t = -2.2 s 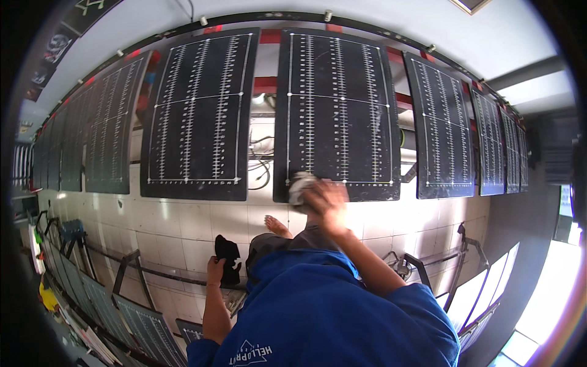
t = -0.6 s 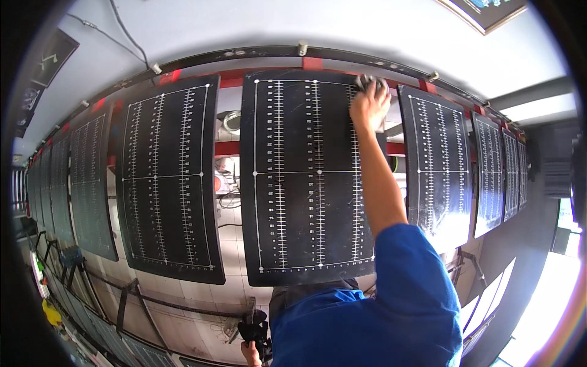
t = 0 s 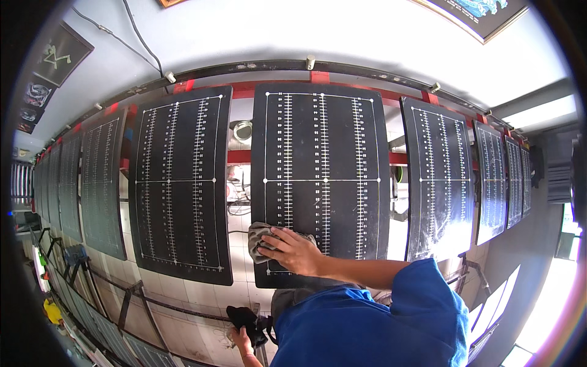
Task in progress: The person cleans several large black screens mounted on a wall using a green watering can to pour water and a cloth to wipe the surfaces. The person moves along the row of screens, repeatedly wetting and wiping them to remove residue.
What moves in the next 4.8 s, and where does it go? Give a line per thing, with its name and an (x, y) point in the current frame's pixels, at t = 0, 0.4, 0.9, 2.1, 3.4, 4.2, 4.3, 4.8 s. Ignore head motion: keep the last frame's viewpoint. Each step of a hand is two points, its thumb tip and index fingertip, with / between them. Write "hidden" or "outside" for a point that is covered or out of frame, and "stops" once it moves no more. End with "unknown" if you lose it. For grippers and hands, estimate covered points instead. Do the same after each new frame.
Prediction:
grey wiping cloth: (268, 242) (319, 86) (375, 245) (369, 189) (446, 260) (401, 249) (420, 243) (415, 225)
black cloth: (247, 324) (250, 330) (244, 306) (241, 312) (263, 304) (318, 309) (315, 306) (319, 297)
left hand: (243, 326)/(241, 327) (248, 334)/(245, 334) (241, 310)/(238, 309) (238, 315)/(235, 315) (260, 302)/(256, 302) (317, 312)/(311, 311) (314, 309)/(310, 310) (318, 300)/(312, 300)
right hand: (275, 257)/(256, 245) (322, 97)/(321, 80) (377, 256)/(374, 243) (357, 208)/(360, 194) (456, 259)/(452, 248) (398, 261)/(404, 241) (419, 254)/(424, 239) (410, 243)/(416, 225)

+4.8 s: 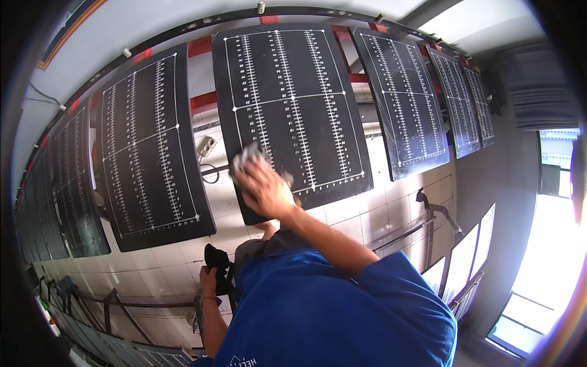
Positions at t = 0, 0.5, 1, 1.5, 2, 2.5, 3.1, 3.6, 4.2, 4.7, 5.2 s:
grey wiping cloth: (252, 165) (308, 51) (335, 70) (215, 54) (220, 97) (329, 52) (332, 103) (319, 164) (262, 188) (422, 157) (392, 152)
black cloth: (218, 267) (239, 284) (247, 299) (249, 294) (251, 286) (239, 288) (224, 283) (223, 270) (234, 260) (288, 271) (282, 255)
left hand: (215, 270)/(213, 271) (236, 285)/(234, 284) (245, 299)/(242, 301) (245, 297)/(243, 297) (247, 289)/(244, 288) (235, 290)/(232, 292) (223, 286)/(221, 286) (220, 273)/(219, 273) (232, 263)/(231, 263) (288, 271)/(283, 273) (279, 255)/(276, 258)
right hand: (256, 189)/(251, 165) (291, 65)/(298, 51) (327, 81)/(330, 68) (204, 73)/(204, 56) (225, 120)/(215, 103) (327, 52)/(336, 43) (315, 112)/(322, 96) (311, 184)/(309, 169) (271, 206)/(263, 191) (430, 154)/(428, 140) (391, 167)/(392, 152)

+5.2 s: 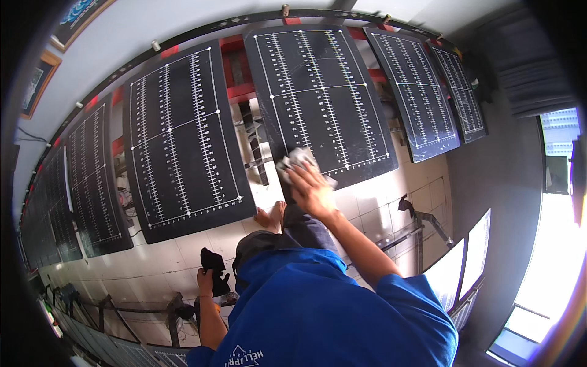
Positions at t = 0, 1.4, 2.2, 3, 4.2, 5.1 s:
grey wiping cloth: (299, 167) (315, 119) (266, 154) (281, 161) (402, 122) (420, 147)
black cloth: (215, 270) (253, 286) (285, 278) (272, 275) (305, 254) (335, 238)
left hand: (211, 270)/(209, 272) (249, 286)/(247, 288) (285, 282)/(284, 287) (269, 280)/(266, 282) (301, 254)/(297, 258) (333, 241)/(330, 244)
right hand: (301, 185)/(297, 167) (325, 134)/(316, 117) (278, 166)/(261, 155) (290, 184)/(279, 163) (410, 116)/(406, 106) (424, 155)/(422, 143)

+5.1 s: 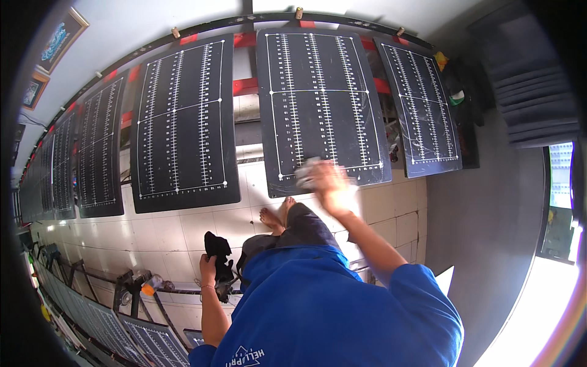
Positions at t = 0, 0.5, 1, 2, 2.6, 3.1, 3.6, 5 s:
grey wiping cloth: (312, 174) (277, 177) (283, 80) (272, 143) (353, 37) (388, 168) (271, 158) (410, 152)
black cloth: (219, 256) (220, 244) (234, 255) (238, 252) (236, 274) (230, 244) (225, 250) (295, 232)
left hand: (215, 258)/(213, 260) (216, 247)/(214, 249) (229, 254)/(227, 256) (234, 248)/(231, 250) (235, 275)/(232, 277) (226, 247)/(225, 248) (222, 251)/(219, 252) (292, 233)/(290, 235)
right hand: (319, 186)/(315, 169) (281, 187)/(275, 172) (282, 89)/(282, 74) (269, 151)/(258, 134) (348, 37)/(353, 33) (388, 170)/(395, 160) (265, 165)/(260, 151) (417, 167)/(418, 154)

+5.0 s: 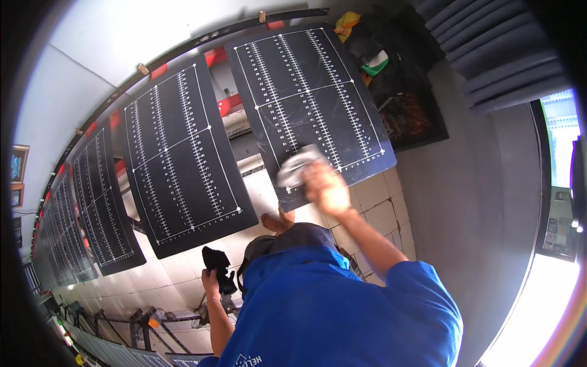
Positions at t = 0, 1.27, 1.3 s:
grey wiping cloth: (299, 168) (323, 131) (335, 119)
black cloth: (218, 268) (239, 276) (242, 279)
left hand: (215, 269)/(214, 271) (230, 272)/(228, 274) (233, 274)/(231, 277)
right hand: (316, 183)/(310, 168) (321, 142)/(318, 124) (334, 129)/(332, 112)

